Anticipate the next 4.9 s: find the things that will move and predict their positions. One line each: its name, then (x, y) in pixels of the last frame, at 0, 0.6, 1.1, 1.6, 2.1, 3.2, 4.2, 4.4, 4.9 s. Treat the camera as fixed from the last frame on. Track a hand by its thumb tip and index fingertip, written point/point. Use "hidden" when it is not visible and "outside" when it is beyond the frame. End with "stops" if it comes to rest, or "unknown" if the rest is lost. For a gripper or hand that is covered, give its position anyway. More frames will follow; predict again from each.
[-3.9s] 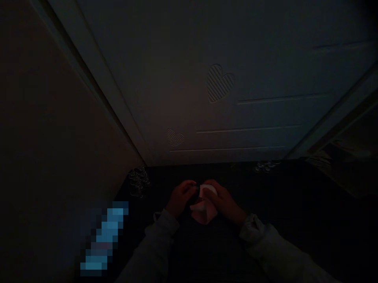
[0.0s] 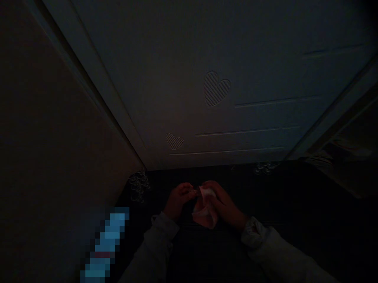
left hand: (196, 193)/(192, 188) (197, 194)/(194, 189) (196, 192)/(195, 189) (195, 190)/(194, 189) (193, 188)/(195, 192) (198, 196)/(198, 187) (198, 196)/(197, 194) stops
right hand: (208, 194)/(203, 189) (203, 193)/(200, 190) (202, 195)/(201, 192) (200, 198)/(199, 193) (200, 197)/(198, 194) (207, 191)/(205, 195) (204, 194)/(203, 192) (204, 193)/(203, 192) (209, 187)/(207, 190)

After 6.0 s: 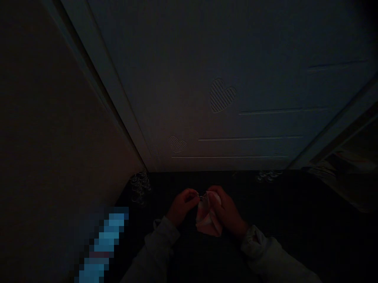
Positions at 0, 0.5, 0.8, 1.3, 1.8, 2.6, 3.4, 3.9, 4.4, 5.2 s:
right hand: (211, 194)/(207, 194) (207, 198)/(205, 195) (208, 196)/(205, 197) (206, 200)/(204, 198) (207, 198)/(205, 199) (204, 203)/(201, 199) (205, 200)/(203, 198) (205, 199)/(203, 198) (205, 201)/(203, 199) (207, 196)/(205, 201)

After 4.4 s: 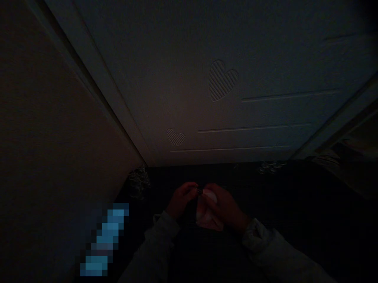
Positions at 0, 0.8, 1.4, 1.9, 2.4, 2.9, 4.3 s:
left hand: (198, 190)/(198, 186) (199, 193)/(196, 196) (202, 194)/(200, 191) stops
right hand: (205, 195)/(203, 193) (207, 190)/(205, 195) (208, 188)/(206, 192) (207, 191)/(207, 191) (211, 188)/(207, 188) (207, 190)/(206, 187) (206, 190)/(206, 187)

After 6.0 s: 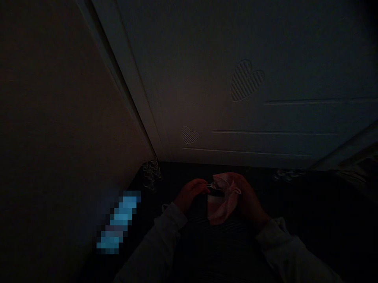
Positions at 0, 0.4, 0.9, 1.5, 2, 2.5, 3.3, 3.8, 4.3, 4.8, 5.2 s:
pink and white striped cloth: (225, 198) (218, 205) (217, 204) (224, 200) (223, 206) (230, 205) (223, 193) (222, 206) (221, 207) (222, 202) (218, 204)
small metal clip: (214, 188) (210, 184) (210, 182) (210, 180) (210, 179) (206, 175) (205, 181) (209, 184) stops
left hand: (206, 184)/(207, 184) (204, 181)/(205, 182) (203, 180)/(204, 181) (202, 180)/(203, 180) (201, 179)/(203, 180) (197, 177)/(200, 178) (200, 179)/(202, 179) (204, 183)/(203, 181) (205, 183)/(203, 181) (206, 185)/(205, 182) (207, 188)/(207, 182)
right hand: (235, 177)/(227, 177) (221, 185)/(218, 180) (221, 192)/(220, 187) (239, 186)/(231, 183) (234, 198)/(221, 185) (238, 186)/(237, 188) (224, 186)/(220, 193) (224, 184)/(221, 183) (226, 186)/(226, 185) (227, 180)/(225, 179) (213, 193)/(209, 188)

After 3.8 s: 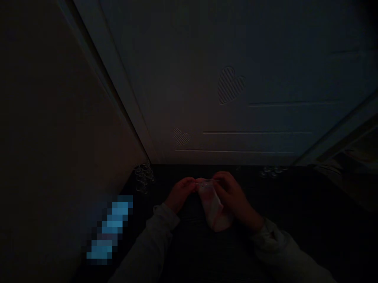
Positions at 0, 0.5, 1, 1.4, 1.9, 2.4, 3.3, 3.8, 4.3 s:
right hand: (215, 184)/(212, 183) (218, 186)/(218, 184) (218, 179)/(216, 179) (205, 193)/(201, 188) (210, 186)/(204, 187) (202, 200)/(202, 193) (210, 188)/(200, 190) (207, 192)/(203, 183) (208, 189)/(202, 189)

